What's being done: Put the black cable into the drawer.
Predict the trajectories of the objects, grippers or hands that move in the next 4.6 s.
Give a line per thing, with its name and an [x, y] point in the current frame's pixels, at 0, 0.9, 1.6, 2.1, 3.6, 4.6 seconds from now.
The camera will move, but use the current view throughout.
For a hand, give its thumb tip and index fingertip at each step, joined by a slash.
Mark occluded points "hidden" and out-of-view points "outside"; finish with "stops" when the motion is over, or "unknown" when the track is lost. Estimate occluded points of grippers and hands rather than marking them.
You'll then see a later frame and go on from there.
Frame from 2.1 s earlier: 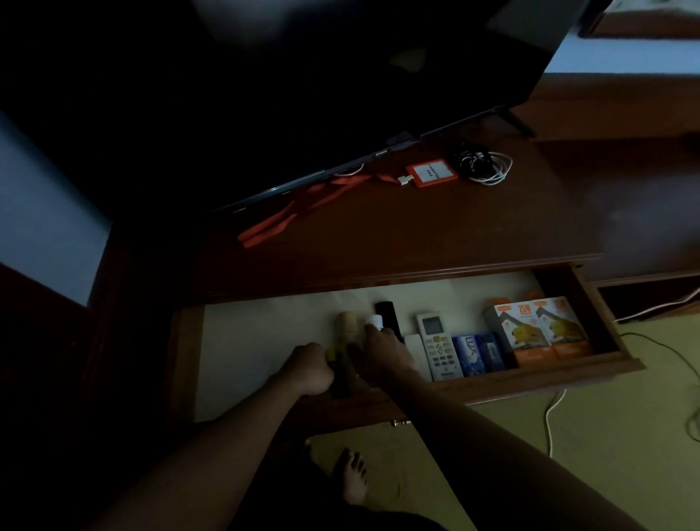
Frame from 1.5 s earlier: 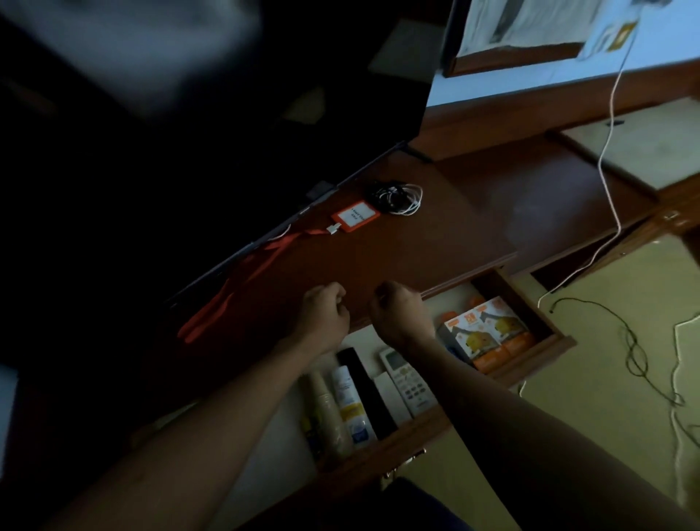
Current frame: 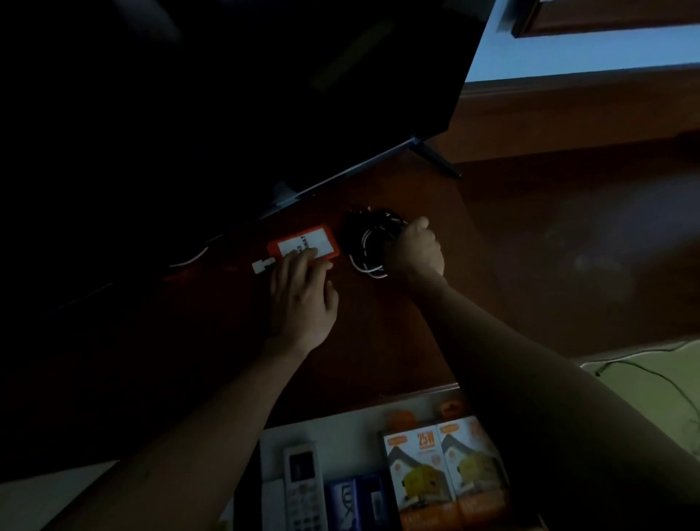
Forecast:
coiled black and white cable bundle: [375, 241] [348, 439] [343, 435] [339, 424] [334, 428] [336, 434]
left hand: [326, 287]/[327, 270] [287, 378]/[279, 335] stops
right hand: [389, 243]/[413, 231] [383, 438]/[365, 410] [367, 437]/[365, 413] [359, 430]/[367, 414] [347, 469]/[348, 450] [335, 483]/[342, 469]

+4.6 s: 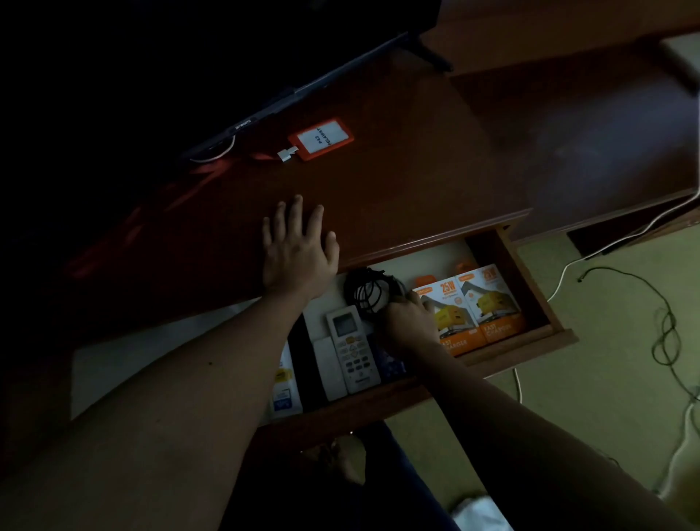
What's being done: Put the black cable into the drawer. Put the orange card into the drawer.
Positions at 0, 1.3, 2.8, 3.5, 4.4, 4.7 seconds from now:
orange card holder with lanyard: [322, 138] [322, 138] [328, 158] [334, 162] [365, 232] [370, 304]
left hand: [330, 235]/[316, 208] [312, 232]/[317, 224] [284, 172]/[273, 164] [323, 217]/[326, 236] [309, 286]/[319, 310] [319, 282]/[325, 269]
right hand: [377, 328]/[381, 321] [370, 244]/[376, 250] [335, 180]/[337, 129] [344, 161]/[354, 156] [373, 216]/[377, 196] [371, 277]/[352, 261]

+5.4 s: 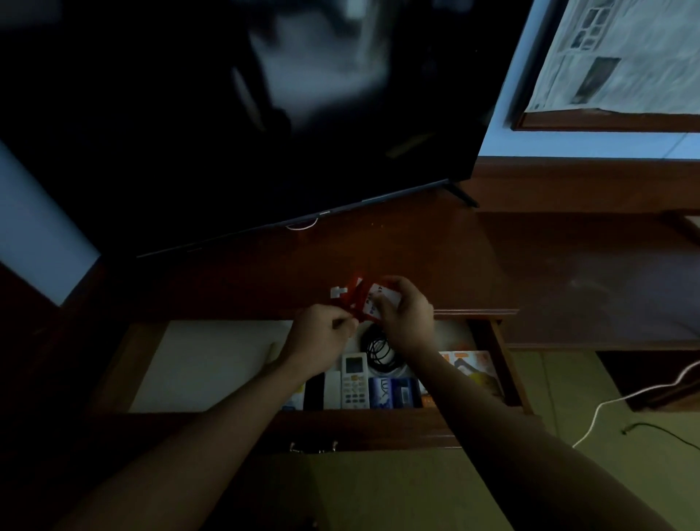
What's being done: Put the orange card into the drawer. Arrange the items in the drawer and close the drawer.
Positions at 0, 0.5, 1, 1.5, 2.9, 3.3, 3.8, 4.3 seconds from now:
orange card holder with lanyard: [377, 300] [363, 346] [364, 362] [310, 378] [203, 399] [217, 399] stops
left hand: [355, 318]/[357, 331] [348, 339]/[346, 339] [343, 341]/[343, 339] [244, 381]/[250, 379] [187, 383]/[189, 379] [190, 386]/[193, 382] [284, 397]/[283, 391] [307, 437]/[312, 381]
right hand: [379, 295]/[382, 279] [351, 367]/[352, 331] [362, 360]/[365, 345] [315, 366]/[318, 359] [220, 394]/[228, 386] [245, 385]/[249, 363] [318, 394]/[328, 391] [358, 437]/[348, 376]

